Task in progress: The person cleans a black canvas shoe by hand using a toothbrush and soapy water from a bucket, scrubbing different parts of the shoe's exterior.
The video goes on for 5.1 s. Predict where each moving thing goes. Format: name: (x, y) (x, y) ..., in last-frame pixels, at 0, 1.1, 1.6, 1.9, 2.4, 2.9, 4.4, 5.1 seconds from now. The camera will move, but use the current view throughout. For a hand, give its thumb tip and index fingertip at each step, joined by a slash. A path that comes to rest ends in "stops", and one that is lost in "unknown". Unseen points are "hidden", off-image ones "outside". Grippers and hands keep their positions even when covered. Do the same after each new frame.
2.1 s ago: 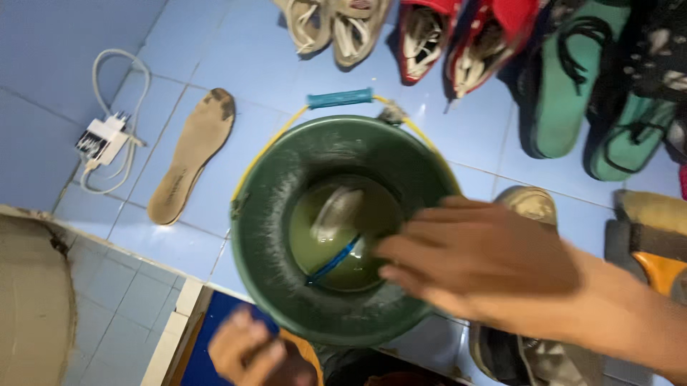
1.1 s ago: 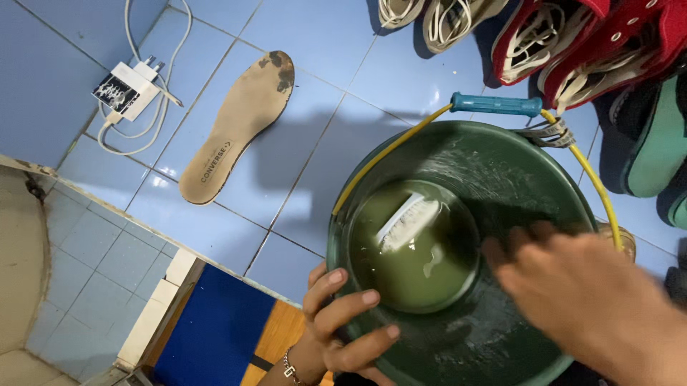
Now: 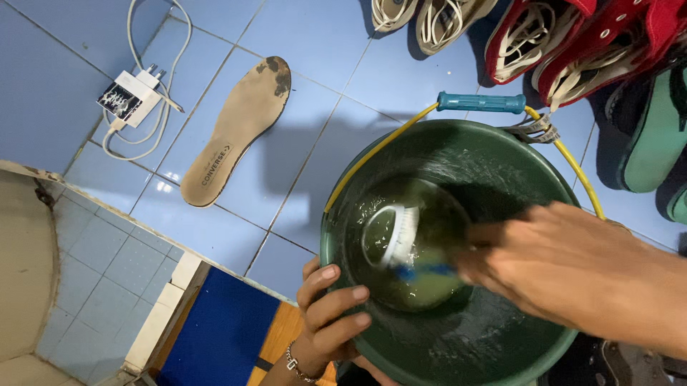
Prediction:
green plastic bucket with yellow handle: (453, 255) (454, 256) (447, 256) (435, 240) stops
blue toothbrush: (432, 269) (446, 257) (475, 293) (513, 297) outside (676, 344) (589, 317) (582, 315)
black high-top canvas shoe without laces: (623, 362) (623, 362) (623, 362) (623, 362) outside (650, 377) (645, 346) (614, 344)
right hand: (468, 273)/(478, 269) (525, 272)/(500, 277) (562, 327)/(515, 290) (568, 325)/(545, 308) outside outside/(671, 381) (609, 365)/(610, 344) (601, 369)/(600, 360)

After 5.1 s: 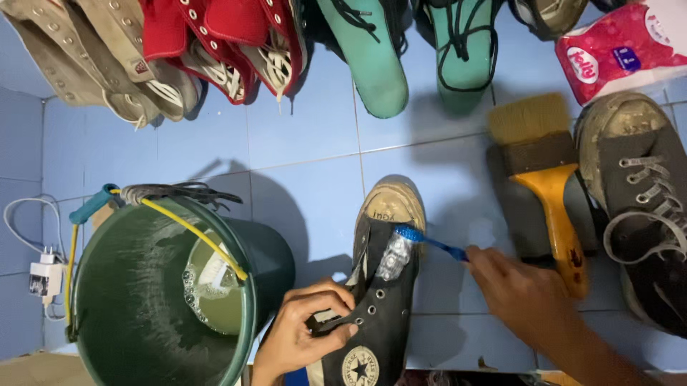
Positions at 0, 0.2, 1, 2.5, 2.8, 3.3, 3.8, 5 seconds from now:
blue toothbrush: (438, 244) (441, 254) (426, 270) (429, 280) (432, 261) (419, 293) (418, 313) (406, 318)
right hand: (474, 287)/(468, 279) (472, 282)/(466, 268) (465, 295)/(464, 275) (466, 305)/(461, 285) (477, 309)/(465, 292) (458, 322)/(454, 306) (476, 314)/(457, 303) (458, 344)/(451, 329)

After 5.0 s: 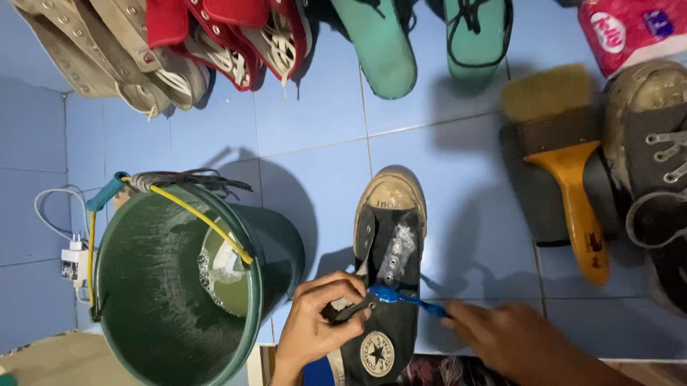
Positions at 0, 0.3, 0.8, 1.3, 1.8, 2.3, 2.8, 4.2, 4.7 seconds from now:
blue toothbrush: (414, 302) (415, 312) (425, 281) (431, 262) (436, 246) (429, 251) (430, 262) (425, 272) (440, 237)
black high-top canvas shoe without laces: (384, 279) (385, 280) (384, 280) (385, 282) (382, 277) (382, 279) (385, 281) (380, 285) (374, 290)
left hand: (369, 307)/(358, 310) (368, 307)/(357, 309) (369, 308)/(357, 311) (371, 310)/(362, 308) (368, 312)/(362, 314) (368, 324)/(370, 324) (362, 317)/(361, 321) (353, 313)/(348, 317) (341, 308)/(339, 307)
right hand: (467, 329)/(460, 314) (465, 331)/(460, 319) (458, 315)/(468, 308) (483, 309)/(466, 297) (479, 287)/(477, 279) (473, 272)/(474, 264) (471, 274)/(478, 272) (468, 287)/(472, 281) (472, 260)/(477, 257)

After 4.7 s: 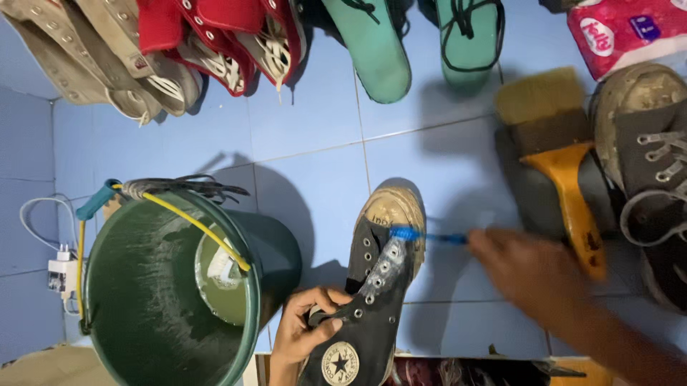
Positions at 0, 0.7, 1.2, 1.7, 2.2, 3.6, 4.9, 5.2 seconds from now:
blue toothbrush: (436, 237) (428, 224) (424, 216) (426, 228) (424, 202) (423, 246) (434, 213) (429, 261)
left hand: (339, 312)/(337, 310) (335, 314)/(331, 313) (335, 314)/(331, 312) (334, 313)/(328, 312) (339, 315)/(336, 313) (339, 311)/(335, 310) (359, 327)/(354, 318) (365, 315)/(351, 322)
right hand: (468, 259)/(473, 255) (440, 177)/(457, 172) (415, 190)/(439, 176) (421, 179)/(435, 169) (420, 167)/(438, 156) (419, 192)/(436, 184) (475, 245)/(494, 245) (477, 313)/(464, 295)

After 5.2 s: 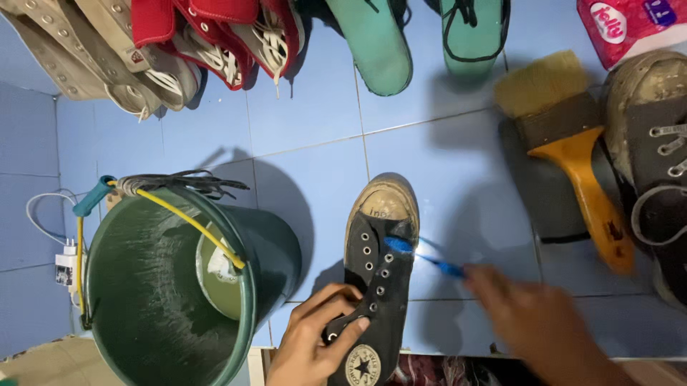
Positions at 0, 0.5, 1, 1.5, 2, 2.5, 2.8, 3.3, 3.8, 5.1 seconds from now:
blue toothbrush: (432, 259) (423, 259) (412, 281) (413, 273) (416, 261) (423, 253) (404, 306) (404, 297) (398, 302) (257, 222)
black high-top canvas shoe without laces: (378, 283) (375, 279) (376, 285) (375, 287) (374, 287) (372, 292) (376, 289) (372, 285) (373, 285) (290, 328)
left hand: (364, 315)/(351, 322) (353, 304)/(361, 307) (363, 313)/(359, 315) (364, 315)/(367, 310) (360, 315)/(359, 314) (360, 317)/(356, 317) (365, 315)/(359, 318) (360, 309)/(357, 317) (362, 312)/(358, 318) outside/(223, 371)
right hand: (481, 313)/(468, 294) (477, 313)/(456, 292) (459, 320)/(451, 300) (465, 299)/(460, 283) (478, 279)/(474, 275) (466, 286)/(470, 283) (439, 357)/(441, 337) (435, 343)/(438, 325) (420, 353)/(437, 343) (318, 238)/(286, 202)

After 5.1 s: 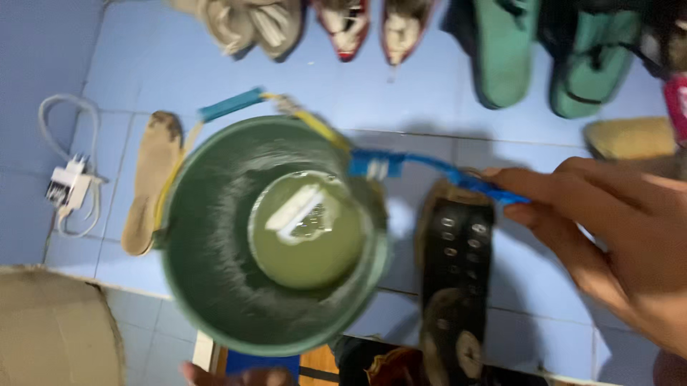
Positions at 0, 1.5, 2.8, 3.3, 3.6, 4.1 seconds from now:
green plastic bucket with yellow handle: (273, 236) (275, 229) (261, 228) (259, 231) (254, 233) (245, 233)
blue toothbrush: (442, 168) hidden hidden hidden hidden (305, 221)
left hand: (301, 354)/(281, 326) (243, 333)/(248, 335) (221, 332)/(241, 331) (217, 331)/(240, 329) (216, 340)/(240, 328) (224, 360)/(232, 325)
right hand: (531, 195)/(498, 154) (353, 198)/(349, 186) (360, 243)/(361, 245) (319, 268)/(296, 258) (360, 209)/(360, 221) (369, 211)/(348, 216)

